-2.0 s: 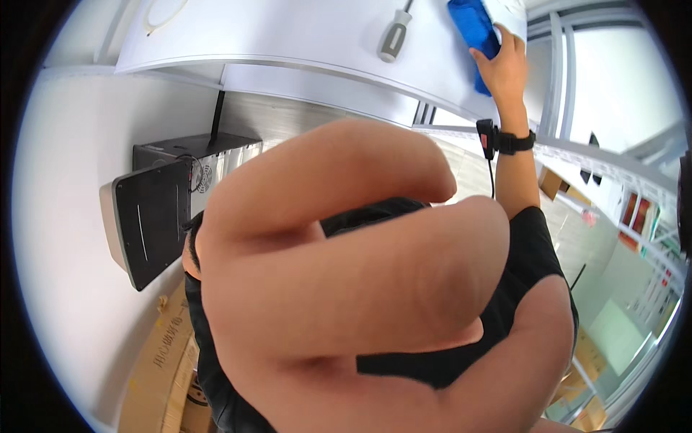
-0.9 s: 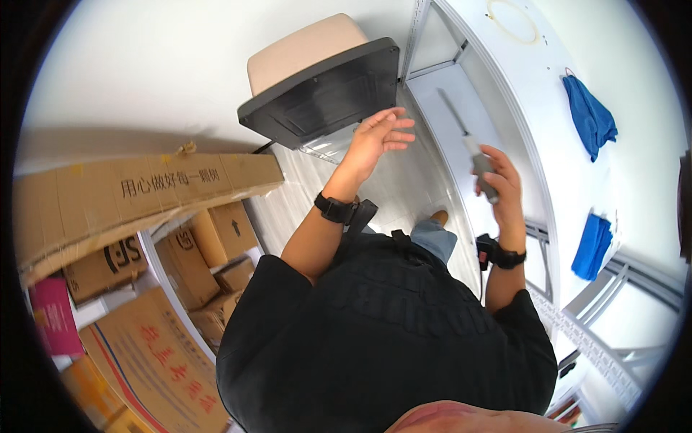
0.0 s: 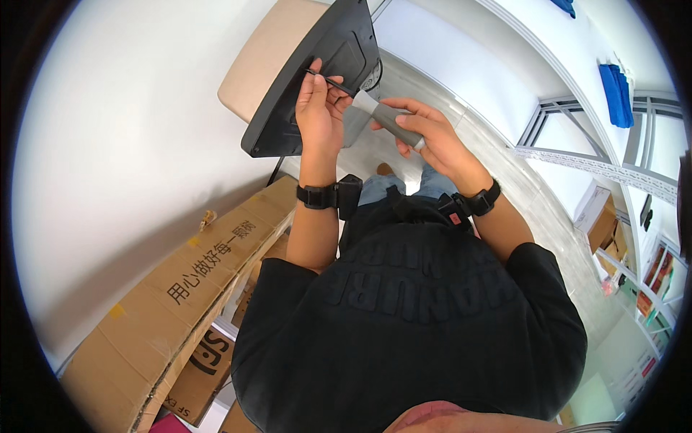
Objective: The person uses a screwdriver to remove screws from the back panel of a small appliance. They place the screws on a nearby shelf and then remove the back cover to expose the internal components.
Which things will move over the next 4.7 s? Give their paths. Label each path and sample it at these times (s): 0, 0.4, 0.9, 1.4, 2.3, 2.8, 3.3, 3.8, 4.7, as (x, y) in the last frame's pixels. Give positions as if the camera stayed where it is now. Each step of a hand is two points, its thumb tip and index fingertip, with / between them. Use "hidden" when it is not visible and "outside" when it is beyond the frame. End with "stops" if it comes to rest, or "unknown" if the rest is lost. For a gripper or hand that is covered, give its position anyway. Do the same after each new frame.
gray-handled screwdriver: (370, 106) (379, 109) (379, 103) (381, 95) (375, 93) (364, 96) (356, 97) (363, 99) (365, 88)
left hand: (316, 77)/(322, 62) (314, 75)/(318, 59) (310, 71)/(314, 57) (310, 69)/(318, 59) (315, 67)/(324, 63) stops
right hand: (402, 117)/(383, 105) (402, 110)/(380, 101) (394, 108)/(376, 97) (381, 120)/(370, 98) (388, 109)/(381, 91) (393, 102)/(379, 99) (382, 121)/(380, 98) (381, 120)/(378, 98) (383, 110)/(376, 96)

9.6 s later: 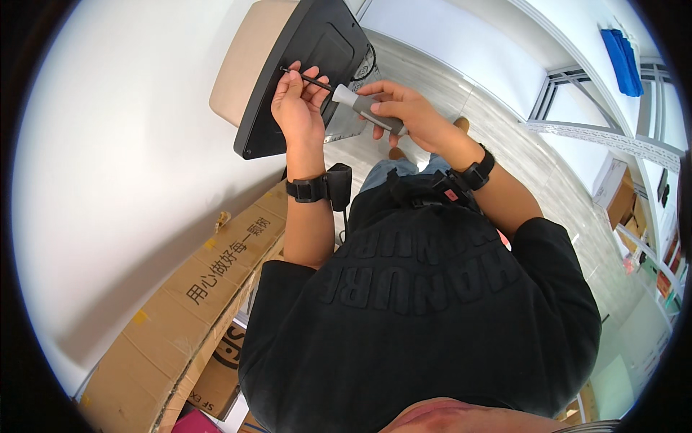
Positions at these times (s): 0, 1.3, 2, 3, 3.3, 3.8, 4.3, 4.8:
gray-handled screwdriver: (348, 97) (525, 74) (572, 38) (561, 23) (462, 9) (391, 25) (377, 26) (377, 23)
small metal screw: hidden (496, 9) outside stops
left hand: (291, 72)/(299, 64) (482, 3)/(487, 6) outside outside outside (325, 7)/outside (315, 9)/(326, 1) (314, 7)/outside
right hand: (374, 106)/(360, 96) (541, 94)/(529, 81) (580, 54)/(574, 45) (574, 40)/(564, 30) (493, 14)/(472, 10) (430, 27)/(405, 23) (414, 28)/(391, 24) (415, 23)/(390, 21)

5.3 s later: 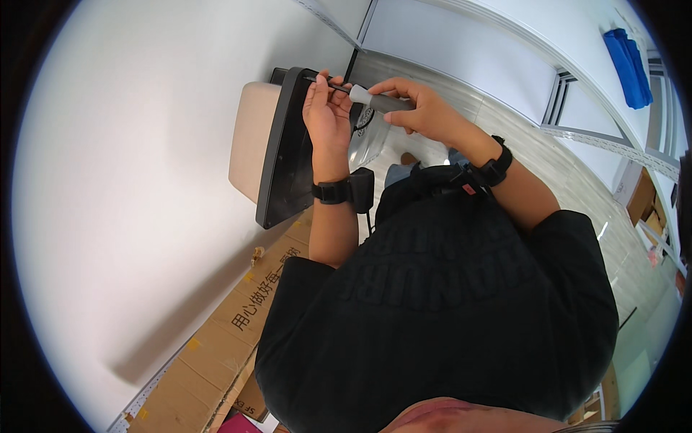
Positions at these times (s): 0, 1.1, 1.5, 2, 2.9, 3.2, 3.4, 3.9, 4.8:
gray-handled screwdriver: (363, 96) (367, 97) (368, 94) (370, 93) (371, 92) (370, 95) (371, 95) (373, 95) (401, 95)
left hand: (316, 79)/(326, 72) (321, 75)/(331, 72) (323, 73)/(333, 75) (320, 71)/(331, 68) (320, 70)/(330, 68) (317, 71)/(327, 66) (315, 73)/(328, 66) (316, 73)/(328, 66) (322, 71)/(338, 61)
right hand: (388, 117)/(374, 92) (391, 101)/(380, 96) (388, 109)/(380, 90) (391, 108)/(380, 91) (391, 117)/(381, 92) (391, 105)/(380, 98) (390, 107)/(380, 98) (391, 115)/(383, 96) (423, 112)/(411, 95)

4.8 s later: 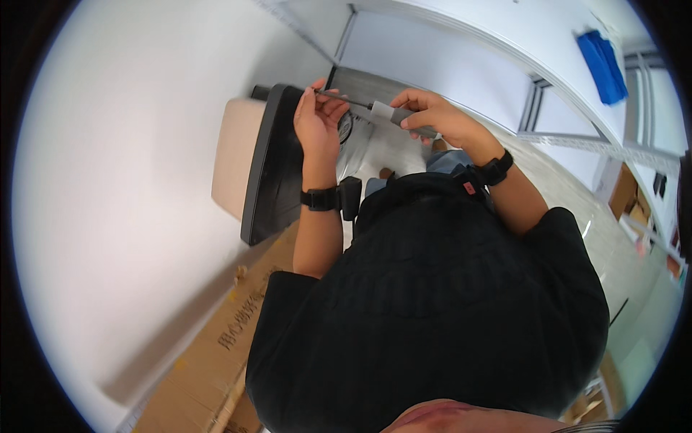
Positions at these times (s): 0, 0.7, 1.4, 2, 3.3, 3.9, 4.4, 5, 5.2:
gray-handled screwdriver: (383, 110) (549, 101) (581, 68) (553, 54) (270, 291) (267, 292) stops
small metal screw: (314, 90) (500, 16) (528, 5) outside stops
left hand: (307, 90)/(321, 80) (498, 14)/(498, 16) (529, 7)/(526, 4) (493, 9)/(493, 12) (225, 274)/(230, 261) (221, 272)/(228, 260) stops
right hand: (405, 125)/(393, 110) (559, 124)/(551, 108) (590, 89)/(579, 78) (574, 82)/(554, 59) (285, 315)/(278, 294) (280, 317)/(274, 293) (278, 317)/(272, 294) (281, 317)/(272, 290) (275, 317)/(270, 294)

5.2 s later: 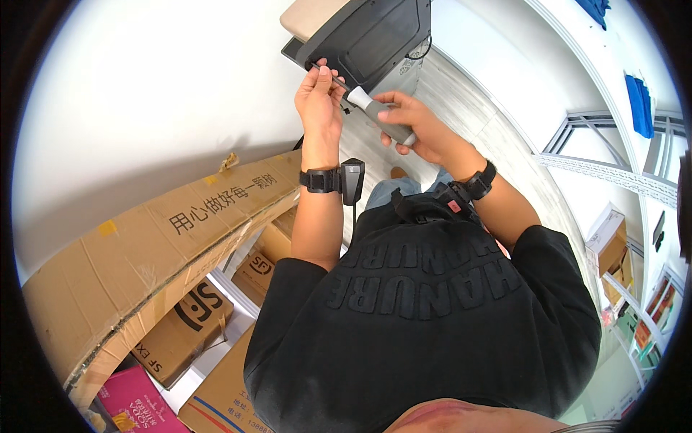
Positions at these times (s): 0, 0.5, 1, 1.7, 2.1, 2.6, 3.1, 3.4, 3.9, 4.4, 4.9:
gray-handled screwdriver: (361, 100) (363, 102) (360, 104) (362, 104) (364, 105) (391, 111) (502, 110) (569, 110) (592, 82) (598, 57) (603, 58)
small metal screw: hidden hidden hidden hidden hidden (332, 68) (461, 54) (548, 53) (568, 23) (577, 14) (577, 15)
left hand: (323, 66)/(326, 61) (325, 67)/(328, 65) (324, 69)/(326, 65) (330, 67)/(327, 65) (332, 68)/(327, 66) (334, 69)/(336, 64) (459, 51)/(463, 54) (546, 48)/(549, 54) (566, 20)/(568, 24) (577, 14)/(575, 13) (575, 14)/(577, 12)
right hand: (383, 114)/(373, 103) (375, 128)/(374, 108) (376, 124)/(371, 114) (376, 128)/(373, 119) (380, 124)/(377, 117) (411, 129)/(404, 122) (518, 131)/(509, 126) (579, 133)/(570, 127) (599, 101)/(592, 96) (604, 70)/(597, 68) (611, 72)/(603, 69)

